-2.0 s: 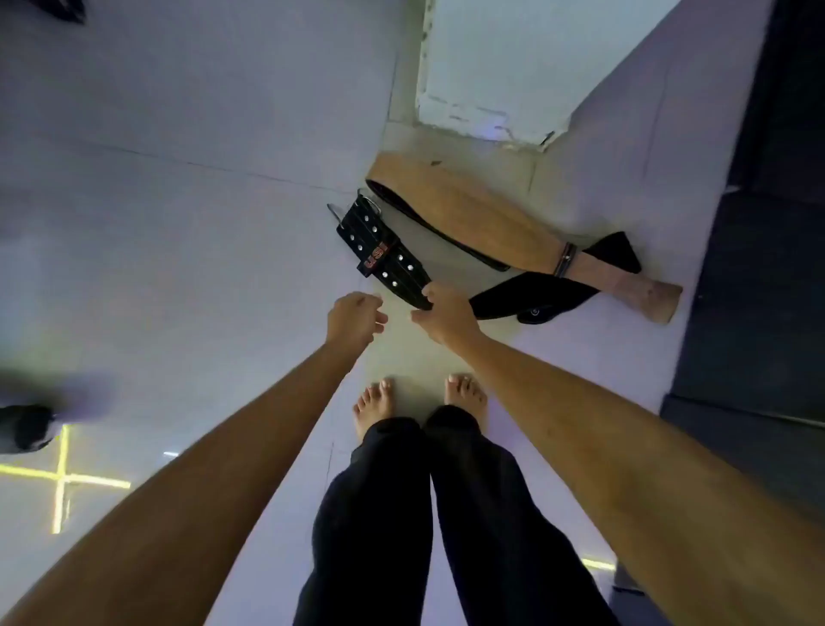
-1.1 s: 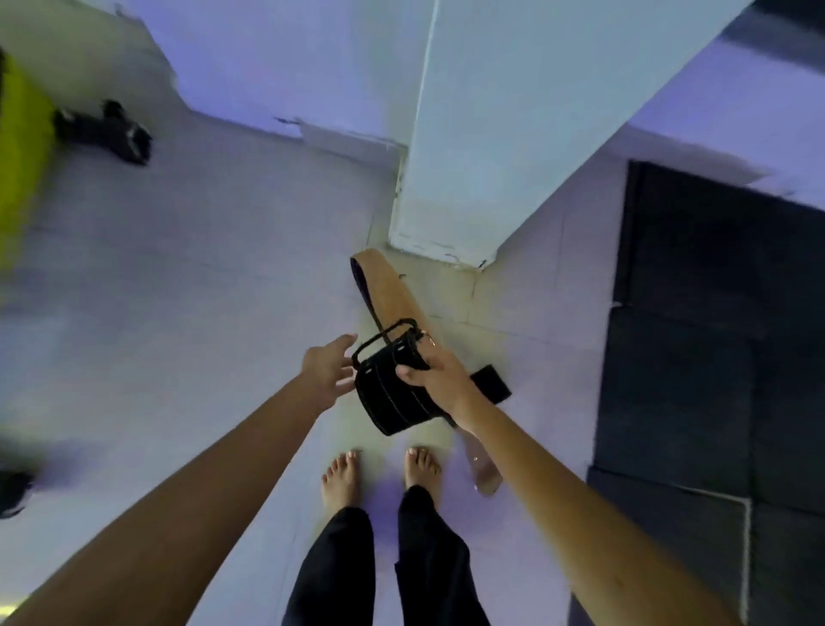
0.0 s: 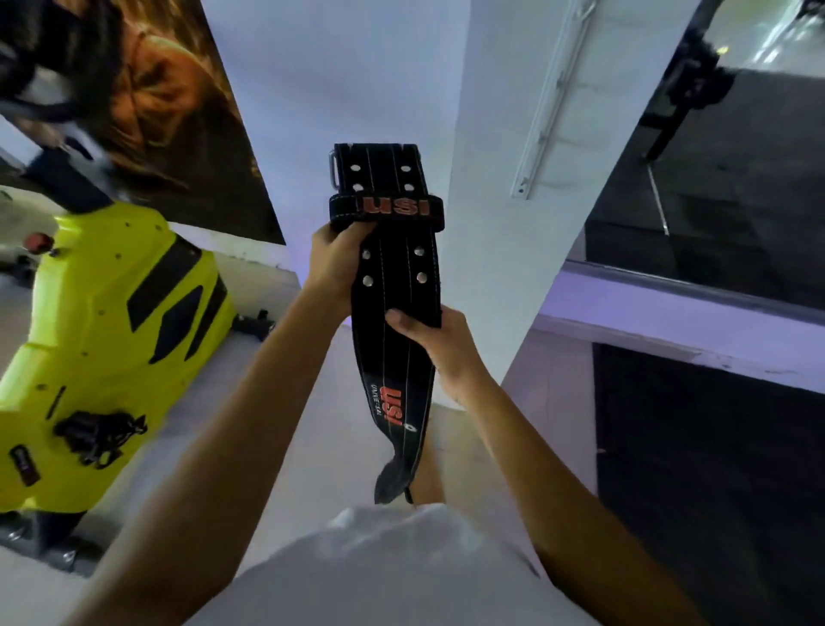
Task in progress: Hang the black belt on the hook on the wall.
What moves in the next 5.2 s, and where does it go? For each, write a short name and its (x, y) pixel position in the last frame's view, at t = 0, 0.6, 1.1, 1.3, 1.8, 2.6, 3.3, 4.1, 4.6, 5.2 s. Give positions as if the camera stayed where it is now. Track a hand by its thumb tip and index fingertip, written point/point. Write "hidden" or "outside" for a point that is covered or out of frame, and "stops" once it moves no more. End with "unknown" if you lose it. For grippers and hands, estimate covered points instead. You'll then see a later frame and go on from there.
black USI weightlifting belt: (397, 342) (396, 313) (409, 316) (413, 326) (413, 367) (416, 388) (439, 396) (431, 397) (433, 407) (455, 414)
left hand: (380, 223)/(379, 226) (364, 171)/(373, 172) (396, 323)/(396, 308) (398, 293)/(390, 265) (375, 301)/(395, 236) (396, 273)/(391, 232) (419, 288)/(424, 232) (418, 282)/(426, 242) (412, 246)/(422, 266) (464, 302)/(440, 239)
right hand: (388, 317)/(390, 311) (394, 216)/(396, 198) (407, 216)/(410, 202) (412, 237)/(413, 216) (432, 317)/(427, 237) (452, 272)/(443, 240) (475, 271)/(461, 263) (482, 271)/(500, 237) (470, 283)/(484, 252) (491, 288)/(515, 252)

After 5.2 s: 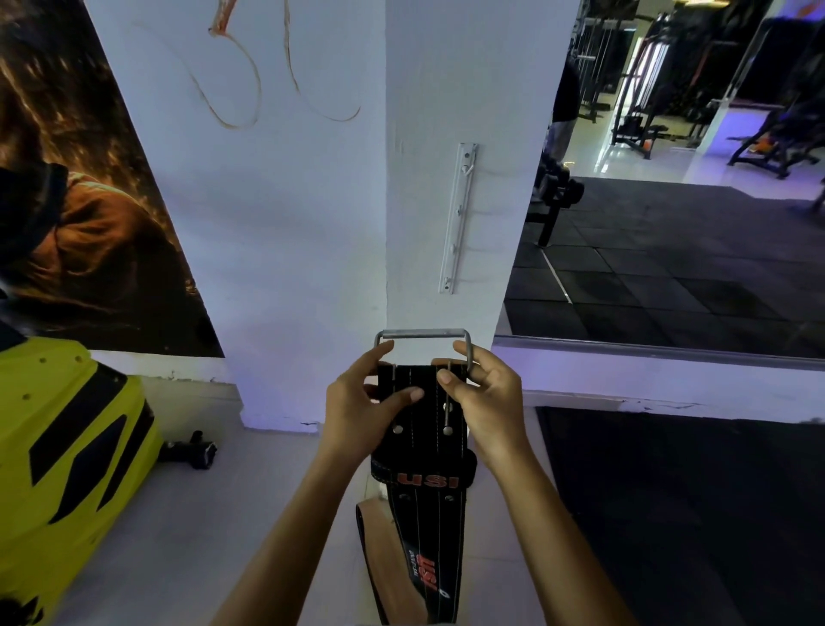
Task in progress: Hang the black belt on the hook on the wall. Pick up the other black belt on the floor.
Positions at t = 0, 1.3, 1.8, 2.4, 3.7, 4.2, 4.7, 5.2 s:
black USI weightlifting belt: (425, 497) (460, 286) (494, 65) (488, 57) (458, 208) stops
black Rishi Fitness belt with tan lining: (387, 568) (387, 568) (387, 568) (387, 568) (387, 568) (387, 568) (397, 592) (403, 578)
left hand: (419, 387)/(390, 337) (454, 83)/(460, 108) outside outside (396, 363)/(400, 360) (380, 534)/(384, 530) (388, 617)/(388, 615) outside
right hand: (439, 373)/(452, 340) (524, 105)/(519, 88) outside outside (411, 355)/(412, 357) (394, 531)/(397, 532) outside/(419, 622) outside

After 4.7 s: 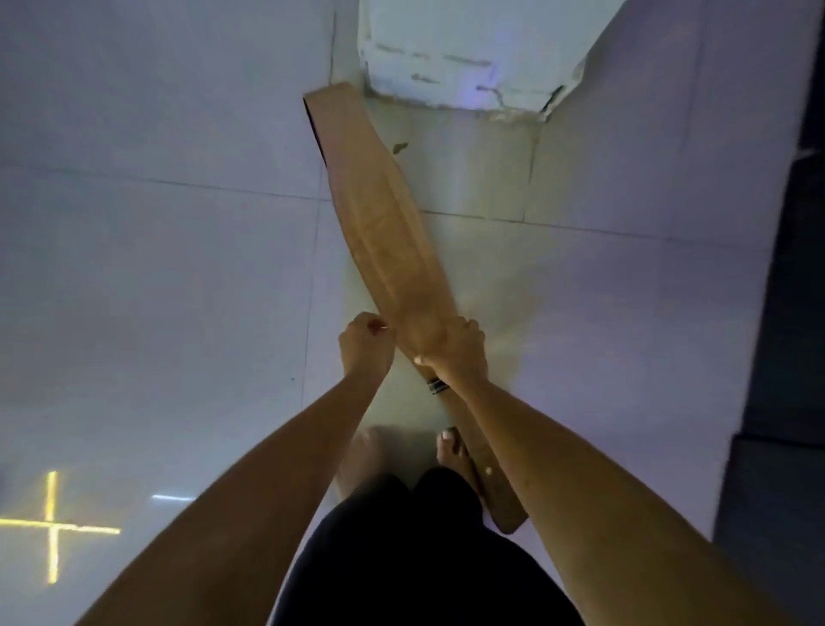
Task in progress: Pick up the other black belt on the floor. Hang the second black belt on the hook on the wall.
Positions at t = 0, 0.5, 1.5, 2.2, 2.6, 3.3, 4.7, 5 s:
black Rishi Fitness belt with tan lining: (406, 284) (421, 286) (429, 291) (566, 397) hidden hidden hidden hidden
left hand: (387, 333)/(387, 326) (466, 391)/(477, 385) (500, 508)/(514, 474) (744, 365)/(789, 384) unknown
right hand: (412, 357)/(448, 329) (485, 398)/(485, 392) (515, 504)/(512, 500) outside/(718, 343) unknown

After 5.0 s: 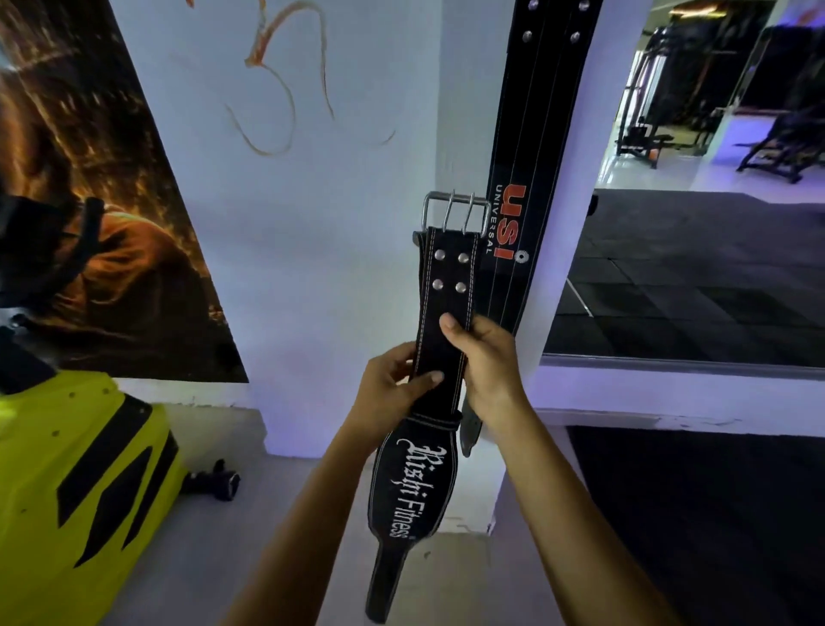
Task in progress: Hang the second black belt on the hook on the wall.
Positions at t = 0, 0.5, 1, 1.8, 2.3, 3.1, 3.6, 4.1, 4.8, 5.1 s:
black Rishi Fitness belt with tan lining: (415, 471) (443, 449) (500, 458) (512, 494) (512, 490) (521, 498) (516, 476) (510, 445) (541, 287) (557, 195)
left hand: (440, 375)/(439, 357) (431, 354)/(420, 345) (481, 308)/(482, 291) (479, 315)/(463, 285) (475, 330)/(466, 285) (475, 334)/(495, 304) (475, 310)/(469, 291) (479, 287)/(490, 283) outside/(532, 46) outside
right hand: (440, 321)/(436, 314) (439, 327)/(439, 310) (493, 309)/(531, 276) (492, 325)/(502, 292) (494, 341)/(497, 317) (503, 338)/(513, 307) (504, 319)/(511, 277) (524, 294)/(513, 286) (610, 5)/(586, 28) outside

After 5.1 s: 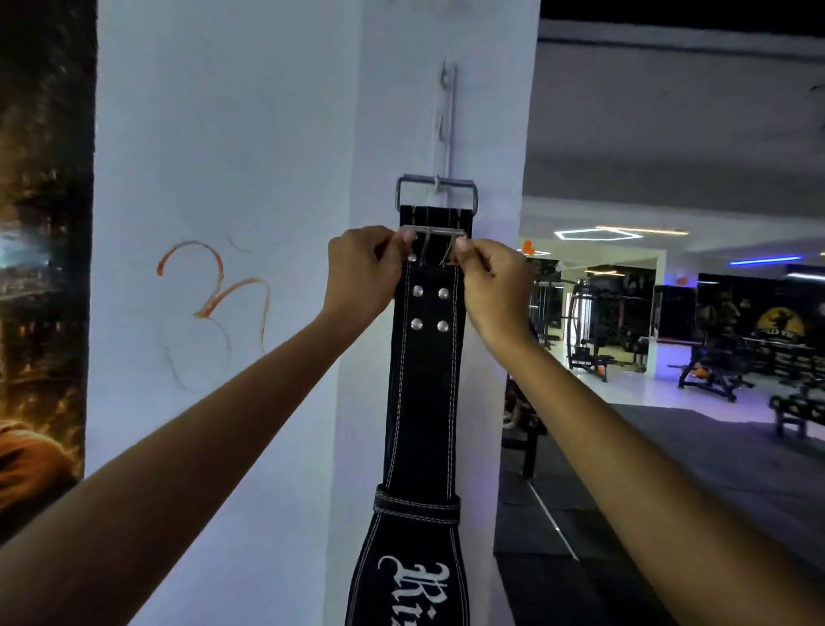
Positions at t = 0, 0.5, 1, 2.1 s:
black Rishi Fitness belt with tan lining: (416, 516) (436, 349) (425, 354) (417, 436)
left hand: (404, 226)/(401, 268) (415, 109)/(402, 136) (422, 132)/(412, 154) (398, 393)/(390, 370)
right hand: (460, 239)/(449, 264) (462, 118)/(463, 143) (463, 134)/(466, 148) (432, 348)/(445, 338)

